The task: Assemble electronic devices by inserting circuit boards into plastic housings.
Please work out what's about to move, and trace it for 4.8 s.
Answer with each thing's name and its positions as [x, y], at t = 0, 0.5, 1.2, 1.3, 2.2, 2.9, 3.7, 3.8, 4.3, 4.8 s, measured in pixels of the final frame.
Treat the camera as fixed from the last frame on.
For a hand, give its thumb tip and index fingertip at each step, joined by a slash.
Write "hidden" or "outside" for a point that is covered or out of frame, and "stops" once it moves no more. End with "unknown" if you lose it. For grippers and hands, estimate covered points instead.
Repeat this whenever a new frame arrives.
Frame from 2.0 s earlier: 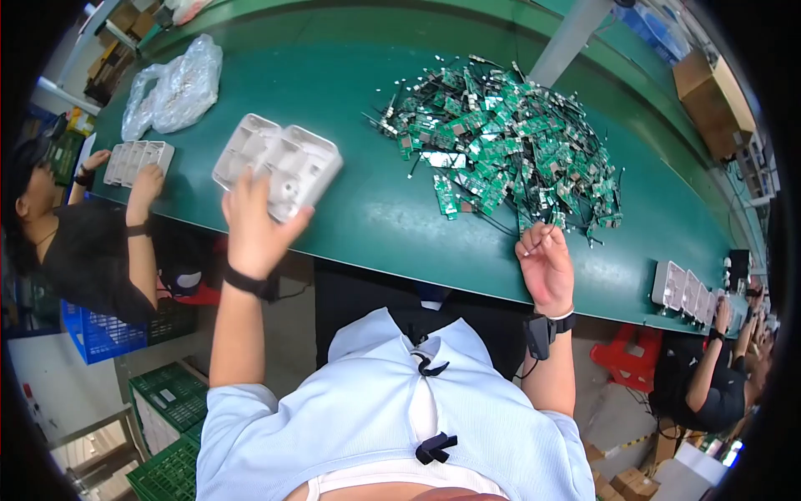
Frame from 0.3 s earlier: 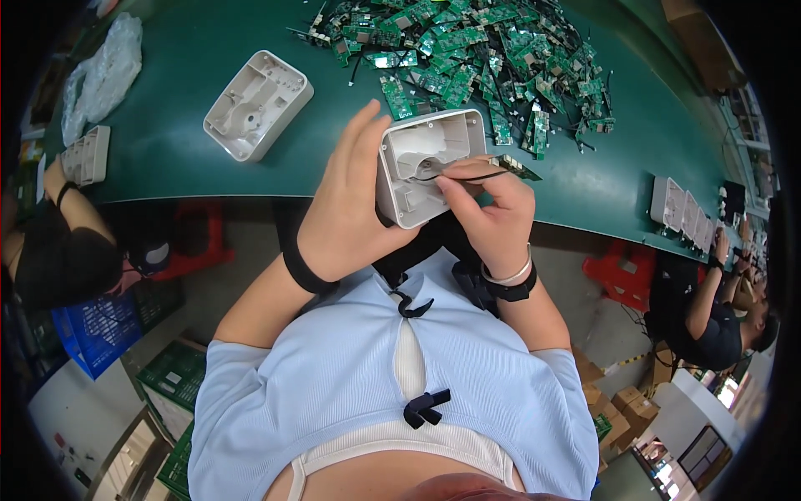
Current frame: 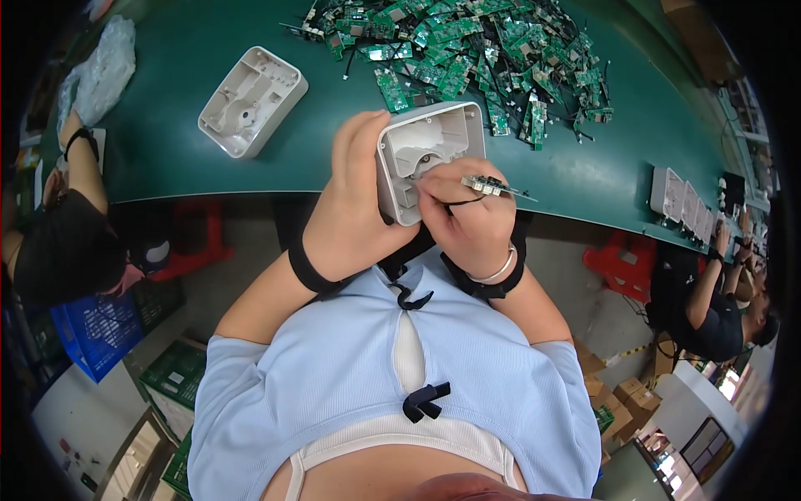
white plastic housing: [431, 158] [429, 161] [432, 161] [433, 159] [415, 153] [410, 149] [427, 153] [442, 161] [639, 180] [645, 178]
green circuit board with black wire: [494, 187] [506, 170] [494, 170] [490, 171] [461, 185] [425, 208] [418, 217] [432, 229] [632, 214] [642, 210]
left hand: [413, 202]/[391, 113] [414, 203]/[391, 114] [418, 207]/[396, 120] [415, 206]/[396, 119] [400, 204]/[362, 110] [397, 202]/[356, 117] [392, 209]/[352, 118] [405, 228]/[356, 127] [222, 152]/[157, 115] [256, 171]/[193, 112]
right hand: [424, 191]/[425, 186] [427, 184]/[437, 178] [422, 185]/[432, 182] [420, 185]/[428, 181] [450, 197]/[461, 177] [417, 228]/[420, 216] [422, 219]/[405, 200] [436, 228]/[421, 211] [634, 218]/[634, 207] [647, 212]/[647, 201]

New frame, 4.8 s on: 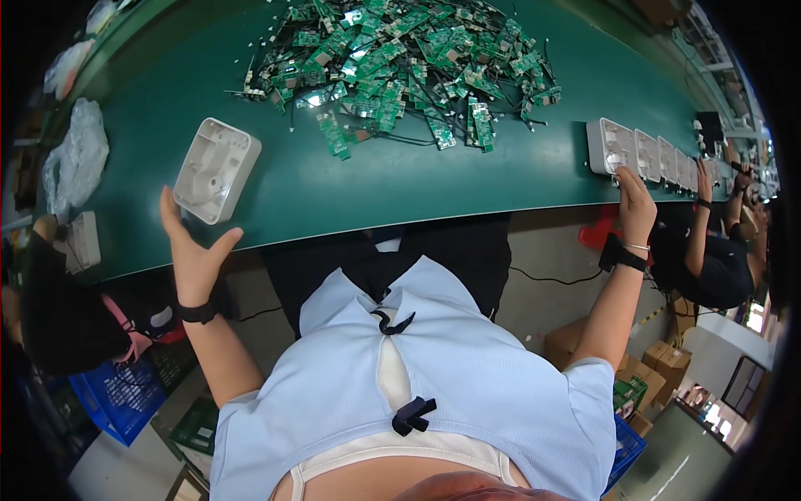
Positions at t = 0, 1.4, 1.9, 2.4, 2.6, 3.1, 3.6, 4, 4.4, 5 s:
white plastic housing: [217, 170] [370, 192] [374, 190] [371, 193] [370, 193] [372, 199] [374, 194] stops
green circuit board with black wire: hidden [477, 134] [449, 111] [461, 113] [418, 163] [403, 169] [405, 167] [395, 240] [385, 244] [404, 235]
left hand: [234, 230]/[168, 186] [354, 248]/[321, 167] [365, 248]/[323, 159] [369, 251]/[323, 160] [373, 251]/[330, 158] [376, 250]/[336, 161] [360, 251]/[324, 157] [359, 252]/[320, 158] [364, 252]/[321, 162] [356, 255]/[314, 167]
right hand: [623, 180]/[620, 169] [517, 161]/[508, 159] [452, 136]/[447, 129] [436, 173]/[434, 161] [401, 205]/[401, 197] [384, 222]/[382, 215] [438, 184]/[433, 173] [418, 249]/[405, 241] [398, 254]/[397, 243] [383, 247]/[387, 234]

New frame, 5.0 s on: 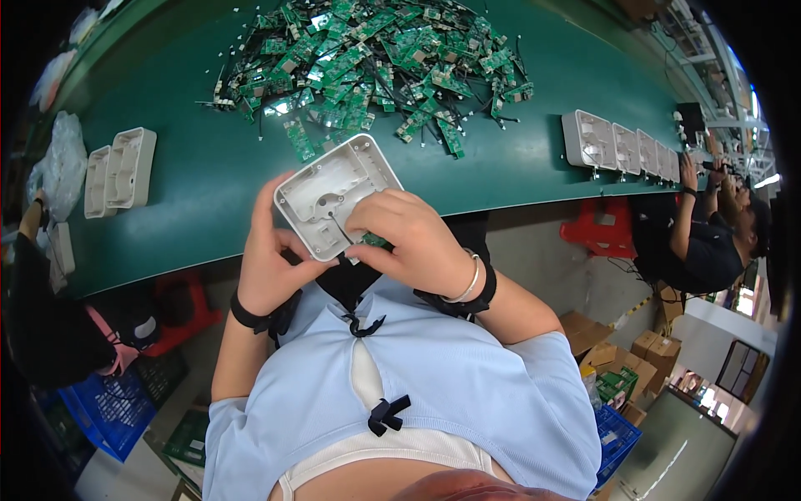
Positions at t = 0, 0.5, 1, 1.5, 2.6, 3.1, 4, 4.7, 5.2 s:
white plastic housing: [338, 195] [392, 204] [544, 144] [545, 135] stops
white plastic housing: [130, 168] [130, 168] [130, 168] [130, 168] [247, 213] [328, 203] [335, 206] [331, 199] [336, 205]
white plastic housing: [98, 182] [98, 182] [98, 182] [98, 182] [184, 197] [190, 199] stops
green circuit board with black wire: [372, 240] [409, 268] [552, 189] hidden [558, 174] stops
green circuit board with black wire: hidden hidden hidden hidden [380, 111] [428, 177] [379, 170] [366, 217] [353, 265]
left hand: [330, 262]/[285, 176] [365, 273]/[327, 173] [227, 206]/[177, 162] [146, 193]/[98, 183] [275, 257]/[233, 227] [324, 255]/[317, 197] [340, 259]/[294, 172] [325, 246]/[279, 167] [336, 253]/[282, 176]
right hand: [355, 253]/[358, 239] [418, 265]/[413, 258] [557, 183]/[556, 176] [563, 173]/[561, 163] [428, 124]/[417, 121] [379, 207]/[376, 200] [369, 218]/[364, 208] [398, 225]/[387, 219] [378, 274]/[369, 266]

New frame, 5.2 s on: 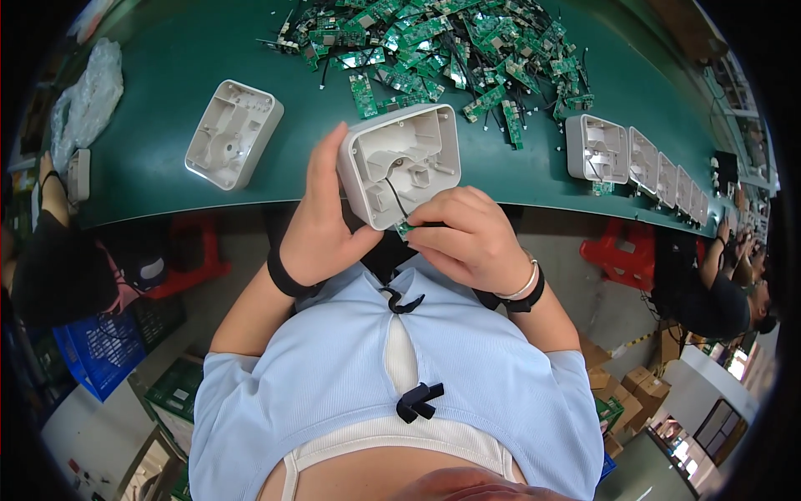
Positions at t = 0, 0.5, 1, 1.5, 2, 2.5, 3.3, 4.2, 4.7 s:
white plastic housing: [399, 164] [398, 161] [448, 167] [546, 152] [564, 157] [626, 165] [659, 179] stops
white plastic housing: [233, 134] [233, 134] [233, 134] [233, 134] [233, 134] [235, 133] [384, 165] [406, 165] [418, 165]
green circuit board with black wire: [405, 229] [407, 225] [460, 239] [548, 202] [562, 202] [626, 198] [660, 206] hidden hidden
green circuit board with black wire: hidden hidden hidden hidden hidden hidden [562, 114] [560, 105] [480, 133]
left hand: [378, 217]/[341, 126] [378, 218]/[333, 126] [408, 236]/[369, 132] [240, 156]/[183, 117] [230, 168]/[186, 125] [239, 175]/[201, 128] [351, 221]/[337, 130] [382, 207]/[348, 114] [398, 212]/[376, 116]
right hand: [421, 246]/[415, 236] [398, 227]/[401, 209] [460, 236]/[452, 226] [540, 200]/[535, 190] [559, 201]/[558, 192] [626, 197]/[626, 190] [562, 112]/[562, 118] [521, 137]/[513, 129] [424, 185]/[425, 177]

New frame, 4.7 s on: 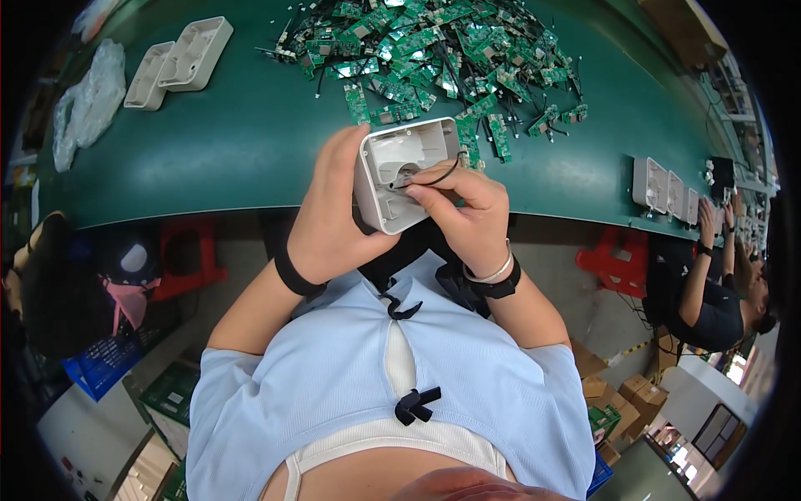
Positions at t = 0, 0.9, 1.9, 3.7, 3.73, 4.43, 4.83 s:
white plastic housing: [407, 173] [400, 175] [396, 170] [482, 185] [493, 181] [616, 171] [623, 168]
white plastic housing: [195, 54] [195, 54] [195, 54] [195, 54] [195, 54] [196, 55] [207, 90]
white plastic housing: [149, 76] [149, 76] [149, 76] [149, 76] [149, 76] [150, 76] [156, 110]
green circuit board with black wire: [469, 142] [455, 142] [438, 159] [482, 249] [492, 246] [614, 203] hidden
left hand: [388, 220]/[366, 125] [391, 219]/[362, 129] [380, 221]/[352, 126] [242, 101]/[189, 56] [224, 97]/[174, 59] [188, 83]/[168, 77] [199, 127]/[178, 118]
right hand: [414, 193]/[415, 185] [406, 199]/[408, 192] [454, 185]/[443, 170] [493, 241]/[482, 234] [506, 239]/[496, 230] [619, 205]/[616, 194] [604, 174]/[606, 161]

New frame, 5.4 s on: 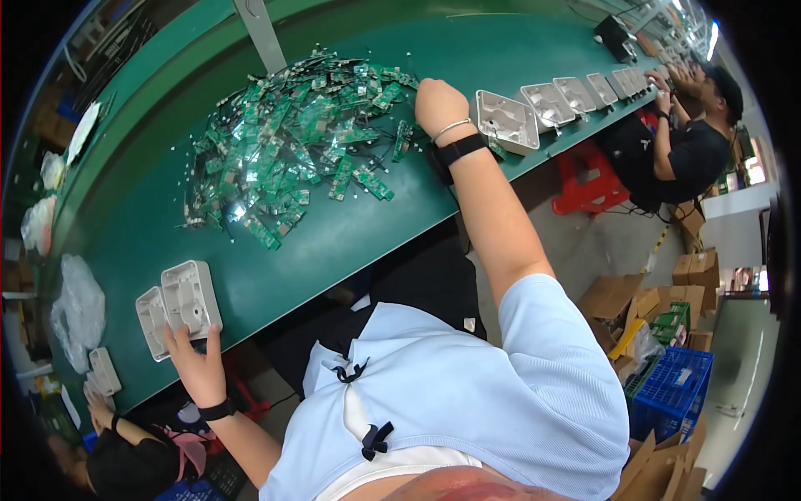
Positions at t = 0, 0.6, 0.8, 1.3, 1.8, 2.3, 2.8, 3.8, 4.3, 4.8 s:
white plastic housing: [190, 299] [199, 295] [248, 285] [308, 264] [309, 261] [303, 262] [304, 264] [309, 271] stops
green circuit board with black wire: hidden hidden [408, 128] [397, 153] [379, 159] [391, 171] [357, 217] [340, 233] [348, 221] [340, 278]
left hand: [209, 329]/[184, 326] [223, 333]/[192, 325] [268, 333]/[233, 312] [318, 316]/[289, 287] [326, 308]/[291, 277] [326, 301]/[264, 250] [336, 307]/[275, 247] [338, 310]/[281, 254] stops
right hand: [426, 100]/[428, 99] [417, 144]/[403, 136] [422, 163]/[404, 153] [395, 210]/[405, 200] [400, 191]/[398, 195] [362, 235]/[354, 231] [354, 270]/[337, 270] [336, 279]/[329, 274] [359, 231]/[355, 215] [356, 277]/[343, 270]

